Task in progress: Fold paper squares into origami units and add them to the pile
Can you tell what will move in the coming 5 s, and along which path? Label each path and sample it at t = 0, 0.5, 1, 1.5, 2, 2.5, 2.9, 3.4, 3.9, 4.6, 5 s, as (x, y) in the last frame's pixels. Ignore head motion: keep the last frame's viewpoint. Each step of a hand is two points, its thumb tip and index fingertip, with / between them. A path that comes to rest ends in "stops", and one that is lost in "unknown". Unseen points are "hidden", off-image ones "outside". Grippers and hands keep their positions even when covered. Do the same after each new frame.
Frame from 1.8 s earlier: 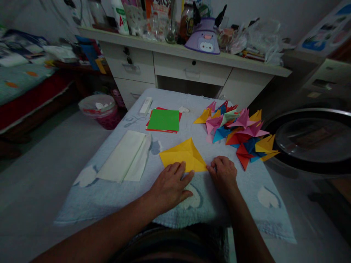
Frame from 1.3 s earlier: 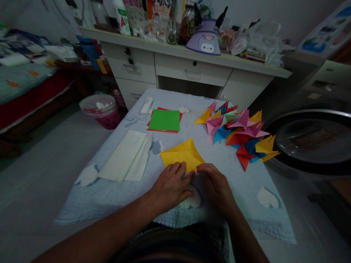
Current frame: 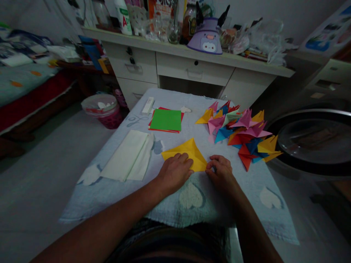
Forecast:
left hand: (191, 172)/(190, 166) (191, 171)/(193, 164) (190, 171)/(194, 162) (189, 173)/(198, 168) (187, 175)/(198, 170) (188, 175)/(200, 169) (189, 176)/(201, 170) (190, 176)/(200, 170) (190, 176)/(200, 170) (190, 176)/(202, 170) (193, 177)/(200, 172)

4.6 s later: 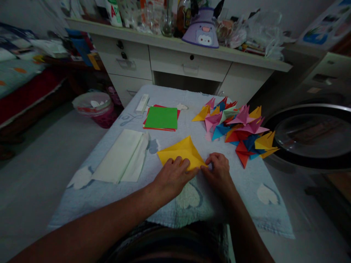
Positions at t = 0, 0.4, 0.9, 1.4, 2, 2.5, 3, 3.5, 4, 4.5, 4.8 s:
left hand: (187, 175)/(198, 168) (190, 176)/(197, 170) (193, 176)/(199, 169) (193, 176)/(199, 169) (195, 181)/(201, 168) (195, 183)/(203, 168) (195, 183)/(201, 169) (193, 184)/(199, 170) (192, 185)/(197, 171) (191, 184)/(194, 172) (187, 184)/(190, 173)
right hand: (203, 166)/(206, 163) (206, 167)/(205, 166) (206, 165)/(205, 166) (206, 166)/(205, 166) (212, 167)/(209, 160) (206, 166)/(207, 159) (214, 167)/(211, 156) (206, 165)/(208, 154) (204, 165)/(208, 153) (206, 176)/(195, 169) (201, 178)/(191, 171)

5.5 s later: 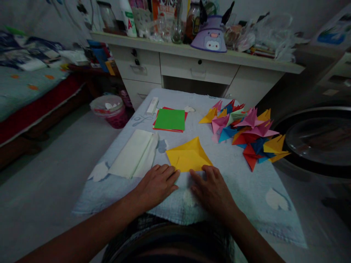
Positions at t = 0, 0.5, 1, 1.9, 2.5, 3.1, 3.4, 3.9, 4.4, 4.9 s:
left hand: (175, 186)/(179, 175) (173, 186)/(174, 178) (172, 183)/(175, 177) (171, 155)/(178, 143) (173, 170)/(183, 161) (177, 170)/(183, 166) (182, 176)/(185, 175) (184, 178)/(185, 179) (186, 171)/(184, 171) (183, 173)/(184, 174)
right hand: (193, 185)/(190, 171) (207, 182)/(202, 171) (222, 176)/(219, 171) (204, 176)/(193, 168) (210, 175)/(204, 171) (209, 174)/(205, 174) (215, 175)/(210, 161) (212, 170)/(206, 167) (211, 169)/(207, 169) (209, 169)/(206, 170)

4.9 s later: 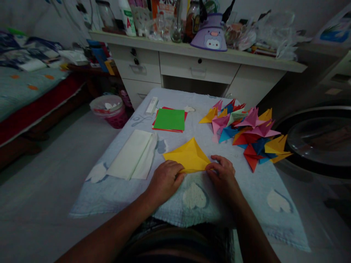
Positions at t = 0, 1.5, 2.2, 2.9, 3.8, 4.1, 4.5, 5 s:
left hand: (183, 174)/(183, 175) (183, 167)/(178, 168) (181, 166)/(179, 157) (188, 182)/(193, 173) (191, 191)/(196, 174) stops
right hand: (210, 170)/(206, 171) (208, 167)/(208, 169) (208, 167)/(208, 169) (209, 167)/(209, 168) (219, 167)/(217, 161) (201, 168)/(212, 153) (205, 166)/(218, 153) (217, 167)/(215, 158)

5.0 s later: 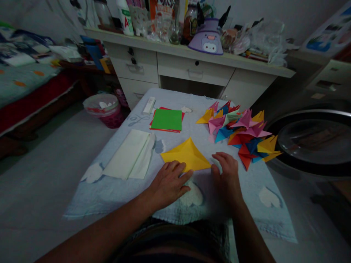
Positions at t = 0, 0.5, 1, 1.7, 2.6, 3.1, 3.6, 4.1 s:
yellow origami paper: (186, 156) (185, 157) (184, 157) (187, 157) (196, 142) (192, 145) (187, 144) (189, 145)
left hand: (188, 188)/(193, 173) (176, 191)/(181, 176) (167, 183)/(170, 175) (172, 173)/(179, 173) (181, 143)/(179, 134) (178, 141)/(176, 145) (173, 137)/(174, 139) (174, 141)/(172, 138)
right hand: (213, 166)/(211, 157) (198, 175)/(189, 169) (199, 173)/(192, 169) (200, 150)/(199, 140) (208, 143)/(209, 135) (210, 141)/(211, 141) (206, 146)/(206, 143) (208, 144)/(207, 142)

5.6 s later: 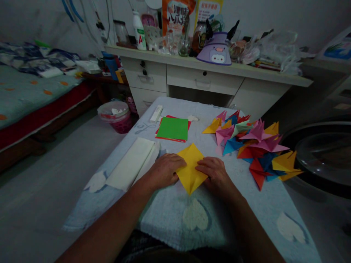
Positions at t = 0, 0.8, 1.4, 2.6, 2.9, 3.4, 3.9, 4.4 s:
yellow origami paper: (191, 168) (193, 155) (192, 156) (191, 154) stops
left hand: (179, 173)/(189, 168) (177, 158)/(180, 151) (173, 158)/(178, 150) (191, 175)/(194, 169) (188, 178)/(191, 168) (181, 186)/(180, 166) (179, 188)/(180, 168) (188, 181)/(186, 167)
right hand: (203, 175)/(194, 168) (205, 162)/(205, 157) (207, 163)/(209, 155) (201, 168)/(193, 167) (200, 169)/(192, 168) (198, 169)/(191, 167) (198, 169)/(191, 167) (190, 174)/(186, 165)

